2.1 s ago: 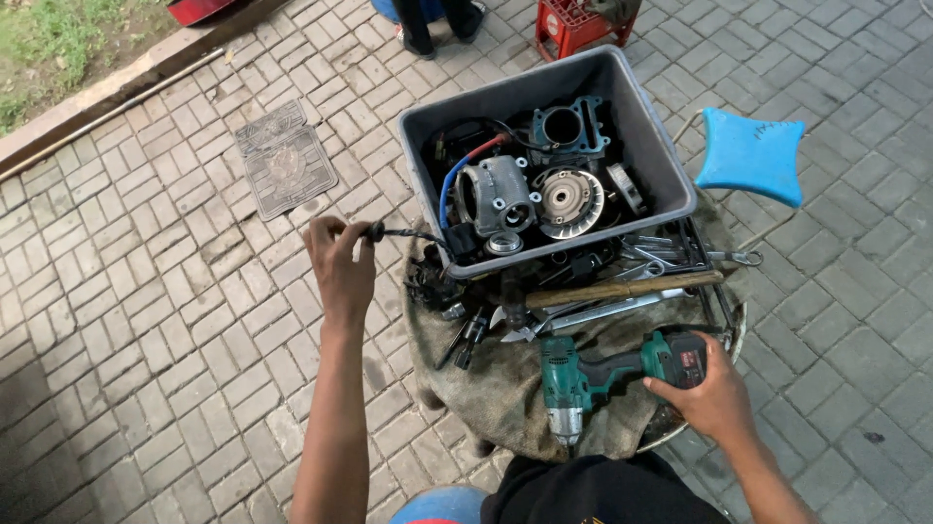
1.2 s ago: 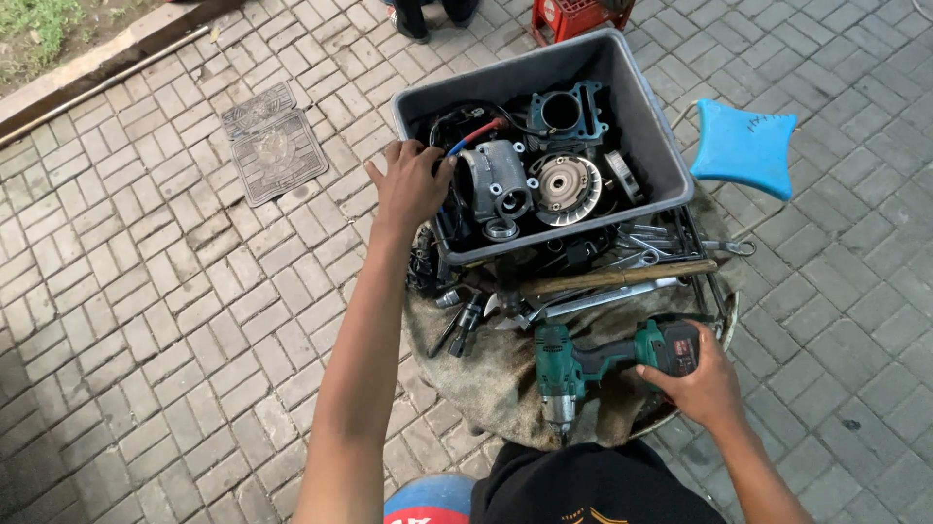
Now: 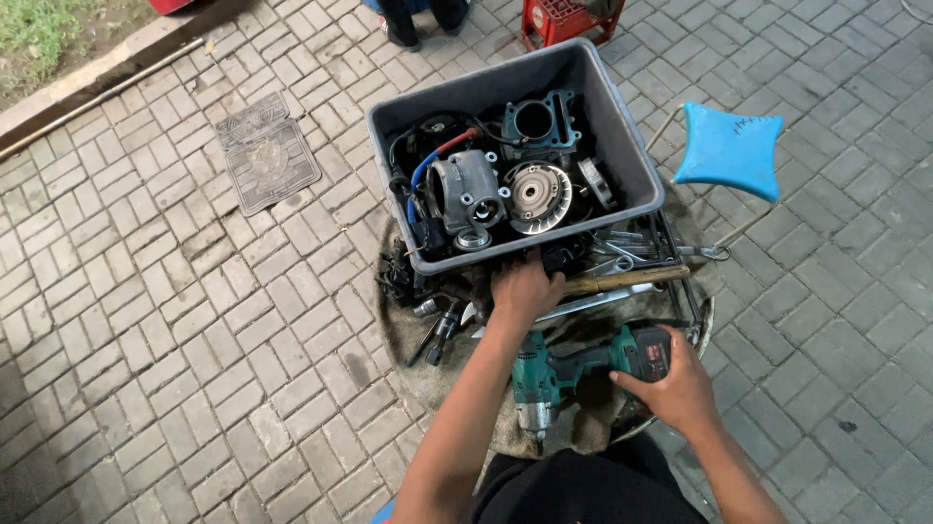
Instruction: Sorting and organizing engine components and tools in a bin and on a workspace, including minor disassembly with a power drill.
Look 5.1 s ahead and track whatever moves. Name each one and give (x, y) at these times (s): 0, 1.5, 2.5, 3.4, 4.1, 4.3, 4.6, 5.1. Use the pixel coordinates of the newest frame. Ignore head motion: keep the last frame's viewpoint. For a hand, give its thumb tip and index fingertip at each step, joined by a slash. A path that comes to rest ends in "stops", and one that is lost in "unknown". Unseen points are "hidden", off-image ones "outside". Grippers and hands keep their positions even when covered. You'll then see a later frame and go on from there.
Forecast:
small metal socket: hidden (470, 364) (481, 351) stops
long black chain guide strip: hidden hidden (613, 161) (597, 132) (596, 124) hidden hidden hidden
left hand: (557, 267)/(540, 277) (484, 370)/(465, 362) (490, 356)/(480, 341) (498, 355)/(475, 327) stops
right hand: (611, 376)/(660, 331) (614, 374)/(659, 332) (614, 374)/(660, 332) (612, 171)/(628, 171) (634, 154)/(627, 157) (603, 152)/(599, 141) (601, 148)/(596, 156) (601, 131)/(596, 148)

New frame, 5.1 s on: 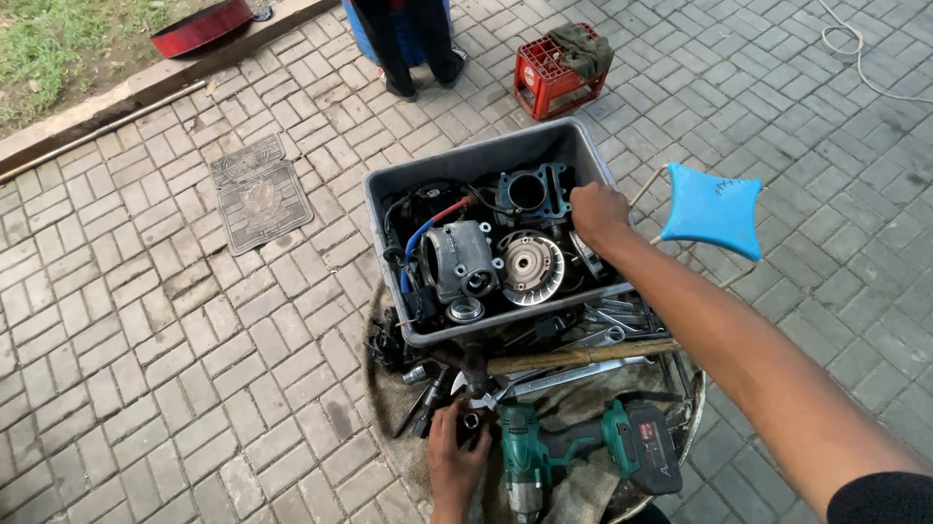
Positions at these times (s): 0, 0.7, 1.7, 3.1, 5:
green cordless impact driver: (579, 440) (579, 440) (571, 447) (583, 460) hidden
left hand: (486, 427)/(464, 399) (483, 423)/(466, 406) (478, 467)/(465, 438) (538, 500)/(504, 480) outside
right hand: (591, 206)/(586, 221) (657, 277)/(669, 274) (602, 447)/(656, 405) (620, 475)/(661, 410) outside

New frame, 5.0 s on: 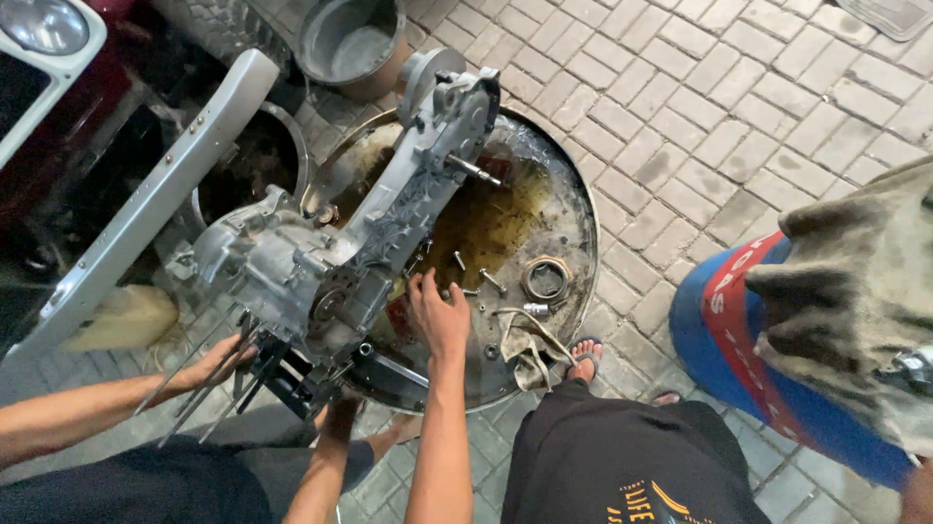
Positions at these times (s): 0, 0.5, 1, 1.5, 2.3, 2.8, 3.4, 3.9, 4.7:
bunch of loose bolts and nuts: (469, 277) (465, 271) (436, 274) (436, 281) (445, 298) (464, 288) (476, 319) (479, 336) (482, 338)
left hand: (452, 288)/(432, 271) (465, 256)/(434, 247) (454, 291)/(450, 283) (458, 262)/(414, 243) (461, 293)/(422, 276) (476, 301)/(474, 281) (485, 323)/(486, 315) (484, 342)/(481, 323) (470, 342)/(474, 326)
right hand: (847, 392)/(871, 388) (551, 318)/(557, 305) (508, 300)/(510, 287) (501, 296)/(508, 288) (505, 309)/(509, 296) (513, 304)/(517, 293) (525, 308)/(528, 299) (533, 342)/(539, 326) (537, 342)/(535, 332)

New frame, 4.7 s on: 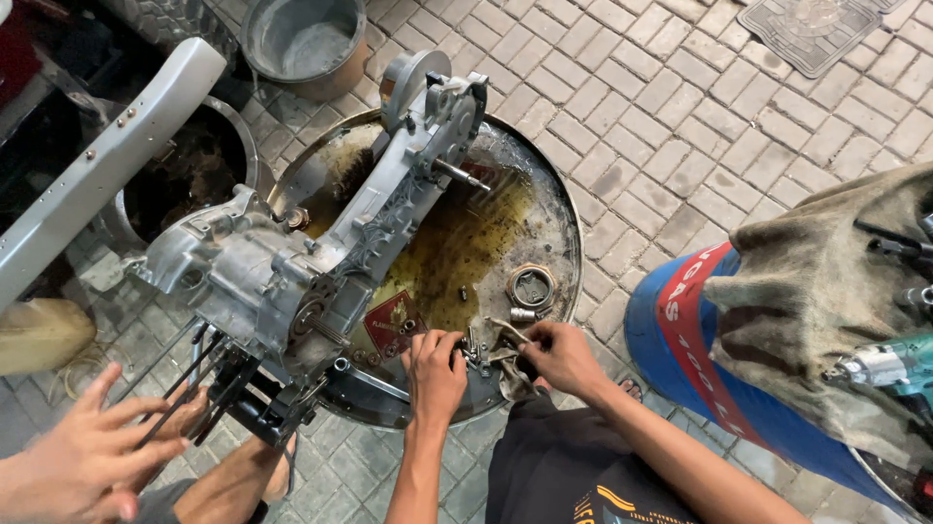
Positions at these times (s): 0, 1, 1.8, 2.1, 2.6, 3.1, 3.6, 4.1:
small dirty beige rag: (512, 358) (540, 321) (570, 311) (605, 307) (686, 347) (694, 338) (721, 353) (818, 399)
left hand: (457, 356)/(461, 339) (471, 343)/(470, 327) (573, 321)/(569, 305) (616, 312)/(625, 304) (678, 371)/(679, 331) (678, 341)/(677, 354) (706, 354)/(730, 342) (805, 384)/(797, 384)
right hand: (527, 354)/(523, 344) (561, 325)/(560, 327) (605, 320)/(590, 328) (615, 327)/(622, 300) (716, 303)/(699, 293) (720, 326)/(724, 310) (750, 356)/(771, 357) (881, 420)/(872, 401)

